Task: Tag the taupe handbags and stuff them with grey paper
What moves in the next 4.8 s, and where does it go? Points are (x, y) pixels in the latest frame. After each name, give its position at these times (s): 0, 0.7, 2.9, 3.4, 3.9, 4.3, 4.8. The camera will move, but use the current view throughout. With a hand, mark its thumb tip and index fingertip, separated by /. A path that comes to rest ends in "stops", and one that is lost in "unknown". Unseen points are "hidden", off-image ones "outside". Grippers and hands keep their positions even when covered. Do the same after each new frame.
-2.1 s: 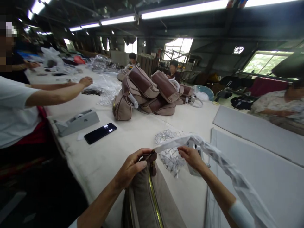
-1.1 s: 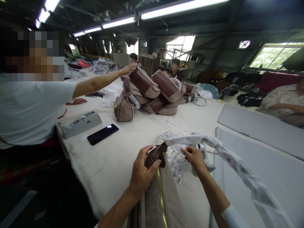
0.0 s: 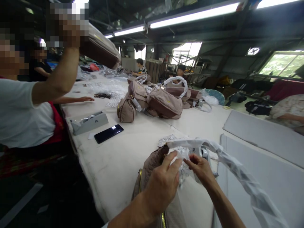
taupe handbag with gold zipper and wrapped strap: (157, 187) (157, 187) (157, 187) (147, 191) (144, 200) (147, 201) (151, 201)
small white paper piece: (182, 159) (151, 176) (142, 140) (151, 160) (142, 173) (146, 176) (155, 169)
left hand: (176, 172)/(182, 161) (148, 177)/(151, 180) (140, 136)/(142, 139) (151, 157)/(154, 159) (140, 173)/(143, 174) (143, 176)/(148, 176) (155, 165)/(157, 166)

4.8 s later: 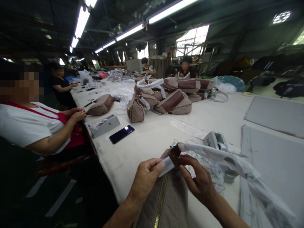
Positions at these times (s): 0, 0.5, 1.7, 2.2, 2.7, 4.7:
taupe handbag with gold zipper and wrapped strap: (164, 198) (171, 200) (170, 192) (173, 190) (170, 192) (159, 193)
small white paper piece: (166, 166) (173, 166) (162, 160) (165, 162) (164, 163) (169, 164)
left hand: (166, 163)/(168, 163) (173, 164)/(171, 164) (163, 160)/(164, 160) (166, 164)/(167, 164) (162, 155)/(165, 160) (167, 168)/(169, 167)
right hand: (183, 167)/(180, 158) (181, 162)/(181, 157) (171, 157)/(171, 162) (180, 159)/(172, 155) (174, 158)/(169, 154) (208, 151)/(216, 161)

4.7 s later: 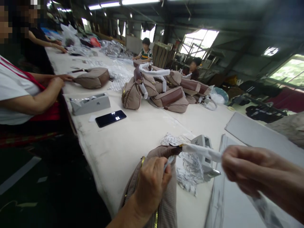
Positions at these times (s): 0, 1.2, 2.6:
taupe handbag with gold zipper and wrapped strap: (154, 190) (143, 173) (158, 194)
small white paper piece: (169, 162) hidden (162, 176)
left hand: (166, 166)/(169, 165) (166, 169)/(169, 176) (163, 174)/(158, 177)
right hand: (230, 161)/(231, 171) (172, 164)/(176, 172) (163, 173)/(161, 172)

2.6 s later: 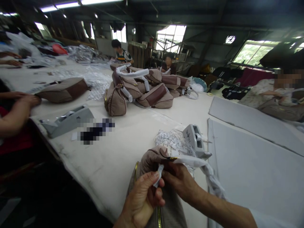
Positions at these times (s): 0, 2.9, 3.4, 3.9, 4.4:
taupe handbag with gold zipper and wrapped strap: (159, 193) (174, 201) (172, 199) (170, 200) (168, 201)
small white paper piece: (159, 175) (208, 207) stops
small white paper piece: hidden hidden (178, 145) (176, 155) (166, 153)
left hand: (160, 172)/(157, 177) (176, 172)/(173, 171) (168, 168)/(169, 165) (178, 161)/(177, 164) (169, 152)/(165, 159)
right hand: (160, 171)/(158, 171) (222, 165)/(218, 163) (180, 147)/(178, 148) (181, 154)/(179, 156) (178, 165)/(174, 166)

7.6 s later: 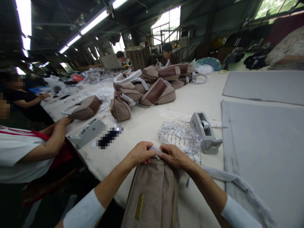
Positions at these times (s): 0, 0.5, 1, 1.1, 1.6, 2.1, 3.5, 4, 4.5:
taupe handbag with gold zipper and wrapped strap: (153, 194) (154, 193) (153, 192) (153, 193) (153, 194) (152, 194) (157, 184) (162, 174) (161, 175)
small white paper piece: (156, 151) (156, 151) (153, 151) (154, 152) (151, 155) (157, 158) stops
left hand: (155, 154)/(156, 154) (155, 155)/(157, 154) (156, 154)/(156, 153) (155, 155)/(156, 153) (155, 150)/(155, 155) (155, 157)/(154, 156) (157, 159)/(152, 166) stops
right hand: (160, 155)/(162, 158) (159, 156)/(160, 158) (160, 156)/(159, 158) (161, 157)/(159, 159) (157, 160)/(156, 159) (165, 167)/(159, 165) (169, 157)/(165, 151) (214, 132)/(216, 135) (213, 134)/(215, 135)

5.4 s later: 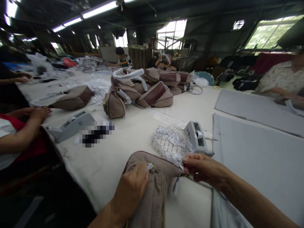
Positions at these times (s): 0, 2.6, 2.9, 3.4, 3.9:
taupe handbag with gold zipper and wrapped strap: (150, 190) (145, 205) (144, 205) (143, 206) (144, 203)
small white paper piece: (149, 167) (148, 171) (146, 173) (143, 174) (143, 174)
left hand: (146, 171)/(148, 175) (150, 169)/(144, 177) (146, 172)/(143, 180) stops
right hand: (183, 160)/(188, 166) (150, 175)/(150, 178) (147, 176)/(145, 181) (146, 174)/(147, 184) (144, 175)/(144, 184)

